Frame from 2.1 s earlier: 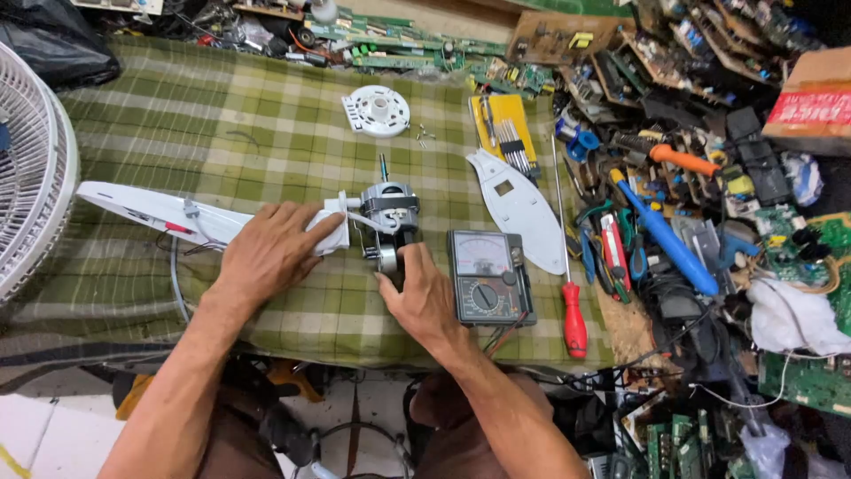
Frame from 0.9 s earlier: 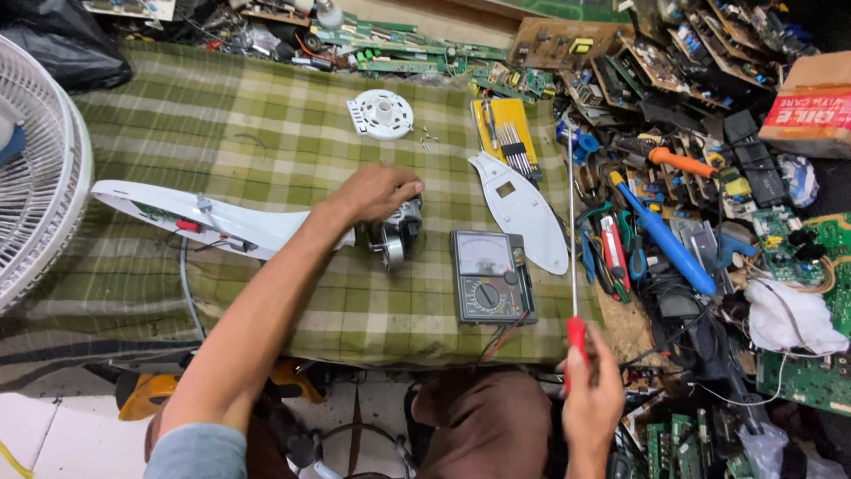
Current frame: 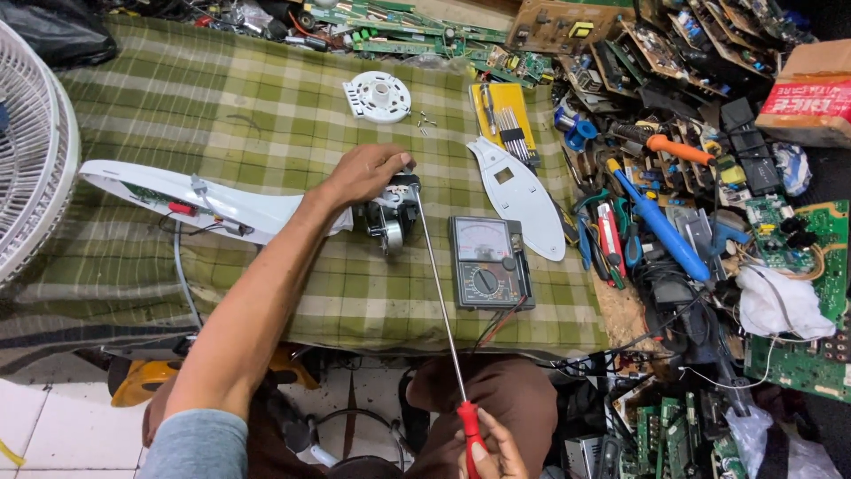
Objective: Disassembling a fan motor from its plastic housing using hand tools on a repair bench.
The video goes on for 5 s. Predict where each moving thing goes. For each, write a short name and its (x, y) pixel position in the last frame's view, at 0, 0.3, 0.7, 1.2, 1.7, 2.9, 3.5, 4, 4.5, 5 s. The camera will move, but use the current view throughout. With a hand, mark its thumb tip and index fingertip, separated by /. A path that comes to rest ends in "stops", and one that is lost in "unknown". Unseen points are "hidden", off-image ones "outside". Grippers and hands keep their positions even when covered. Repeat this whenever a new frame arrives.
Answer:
fan motor with white plastic neck housing: (277, 216) (270, 212) (270, 212) (272, 215) (273, 216) (286, 165) (280, 179) (273, 194) (259, 201) (253, 211)
long red-handled screwdriver: (452, 350) (449, 344) (448, 343) (445, 343) (442, 341) (478, 324) (472, 324) (464, 324) (461, 325) (443, 319)
left hand: (408, 155)/(411, 164) (380, 201)/(383, 185) (374, 199)/(372, 195) (362, 241)/(376, 186) (393, 270)/(394, 180) (386, 193)/(385, 126) (384, 226)/(384, 150) (387, 250)/(387, 170) (338, 229)/(329, 175) (342, 230)/(330, 180)
right hand: (475, 447)/(482, 413) (472, 441)/(477, 409) (464, 436)/(472, 407) (462, 435)/(469, 406) (456, 433)/(462, 404) (488, 424)/(497, 387) (483, 424)/(491, 387) (476, 423)/(486, 386) (473, 425)/(484, 387) (455, 412)/(462, 379)

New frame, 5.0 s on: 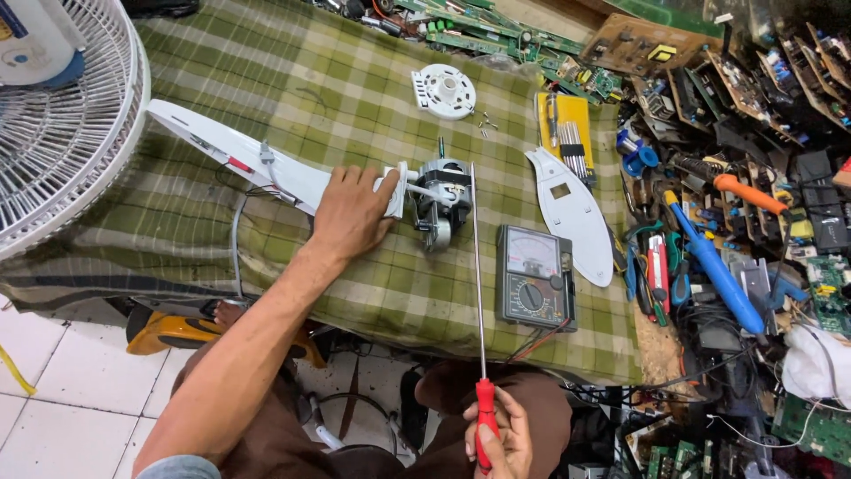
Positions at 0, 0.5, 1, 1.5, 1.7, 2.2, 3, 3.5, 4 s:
fan motor with white plastic neck housing: (314, 189) (315, 187) (319, 187) (325, 184) (323, 180) (326, 172) (325, 174) (330, 167) (331, 168)
long red-handled screwdriver: (481, 327) (481, 324) (478, 325) (476, 323) (487, 307) (473, 294) stops
left hand: (396, 222)/(394, 170) (410, 234)/(410, 182) (414, 223)/(424, 210) (401, 221)/(418, 197) (382, 227)/(386, 165) (375, 192)/(368, 166) (361, 202)/(358, 169) (338, 194)/(339, 162) (337, 188)/(334, 157)
right hand: (485, 423)/(494, 390) (480, 418)/(490, 382) (479, 416)/(489, 379) (477, 413)/(488, 378) (469, 404)/(496, 364) (444, 359)/(476, 319) (410, 179)/(421, 179) (409, 175)/(417, 171) (411, 172)/(420, 168)

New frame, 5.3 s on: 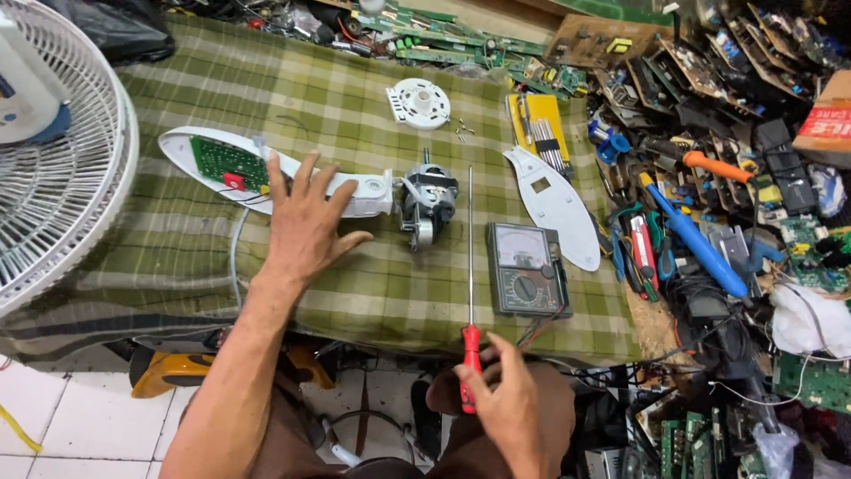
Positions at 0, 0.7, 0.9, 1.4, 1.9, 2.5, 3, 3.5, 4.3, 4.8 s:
fan motor with white plastic neck housing: (314, 190) (325, 199) (327, 201) (328, 201) (334, 195) (329, 199) (329, 180) (357, 175) (370, 177) (368, 164)
long red-handled screwdriver: (471, 293) (464, 311) (463, 312) (463, 312) (472, 308) (618, 248) stops
left hand: (373, 241)/(352, 184) (442, 252)/(416, 190) (440, 258)/(418, 201) (443, 257)/(419, 199) (452, 246)/(426, 184) (356, 251)/(311, 236) (340, 163)/(293, 178) (347, 154)/(351, 145) (442, 277)/(428, 223) (405, 287)/(412, 224)
right hand: (461, 369)/(491, 334) (464, 394)/(477, 362) (461, 393)/(475, 364) (455, 392)/(466, 366) (491, 398)/(502, 360) (605, 282)/(625, 260) (421, 197)/(440, 169) (407, 268)/(423, 253) (427, 271)/(453, 226) (429, 258)/(435, 242)

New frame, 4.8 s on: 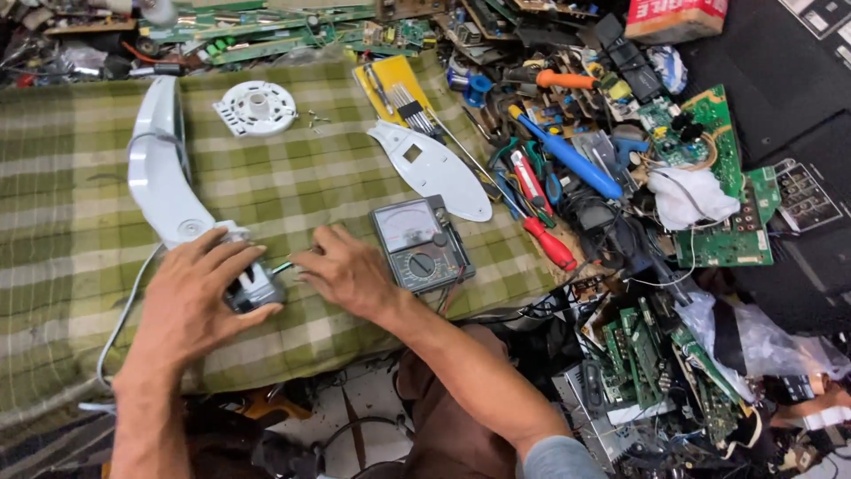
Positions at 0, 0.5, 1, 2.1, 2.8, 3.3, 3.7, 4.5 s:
fan motor with white plastic neck housing: (168, 206) (170, 203) (159, 206) (146, 208) (136, 223) (134, 223) (133, 222) (139, 224)
teal-handled pliers: hidden hidden hidden hidden (326, 258) (314, 287) (339, 276) (302, 284)
right hand: (300, 275)/(295, 257) (288, 266)/(295, 263) (405, 210)/(400, 195) (539, 133)/(552, 119) (387, 255)/(367, 253) (306, 328)/(339, 291) (350, 300)/(364, 294) (331, 326)/(325, 287)

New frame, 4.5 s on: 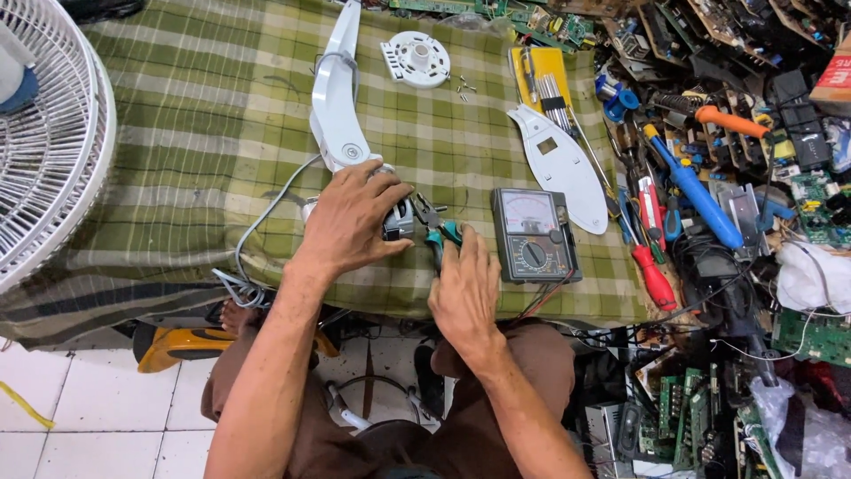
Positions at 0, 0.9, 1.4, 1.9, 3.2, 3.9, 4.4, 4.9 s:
teal-handled pliers: (440, 234) (439, 231) (439, 233) (440, 231) (502, 133) (511, 136) stops
left hand: (406, 246)/(408, 191) (405, 246)/(408, 192) (406, 246)/(410, 191) (405, 247)/(407, 192) (403, 245)/(407, 191) (405, 250)/(404, 187) (393, 258)/(388, 176) (393, 256)/(391, 178)
right hand: (441, 282)/(449, 245) (440, 276)/(446, 261) (452, 278)/(450, 252) (445, 276)/(450, 252) (489, 154)/(508, 144) (427, 197)/(431, 209) (429, 202)/(431, 202) (432, 208)/(431, 204)

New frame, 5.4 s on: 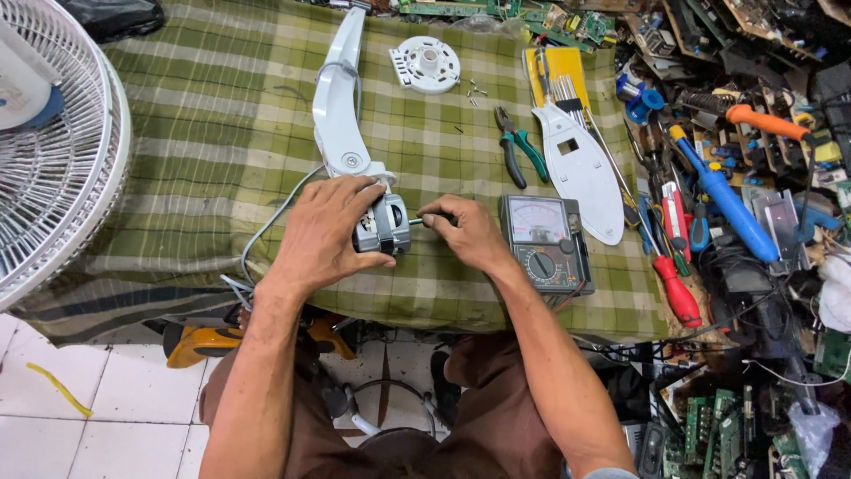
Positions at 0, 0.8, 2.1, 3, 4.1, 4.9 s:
fan motor with white plastic neck housing: (340, 141) (339, 142) (346, 144) (340, 145) (353, 160) (343, 170)
left hand: (391, 267)/(386, 189) (380, 260)/(375, 188) (345, 188)/(350, 197) (330, 185)/(352, 193) (319, 166)/(310, 159) (235, 154)/(236, 151)
right hand: (425, 215)/(418, 213) (410, 256)/(404, 199) (456, 233)/(466, 208) (370, 259)/(406, 206) (397, 244)/(459, 174) (460, 223)/(469, 180)

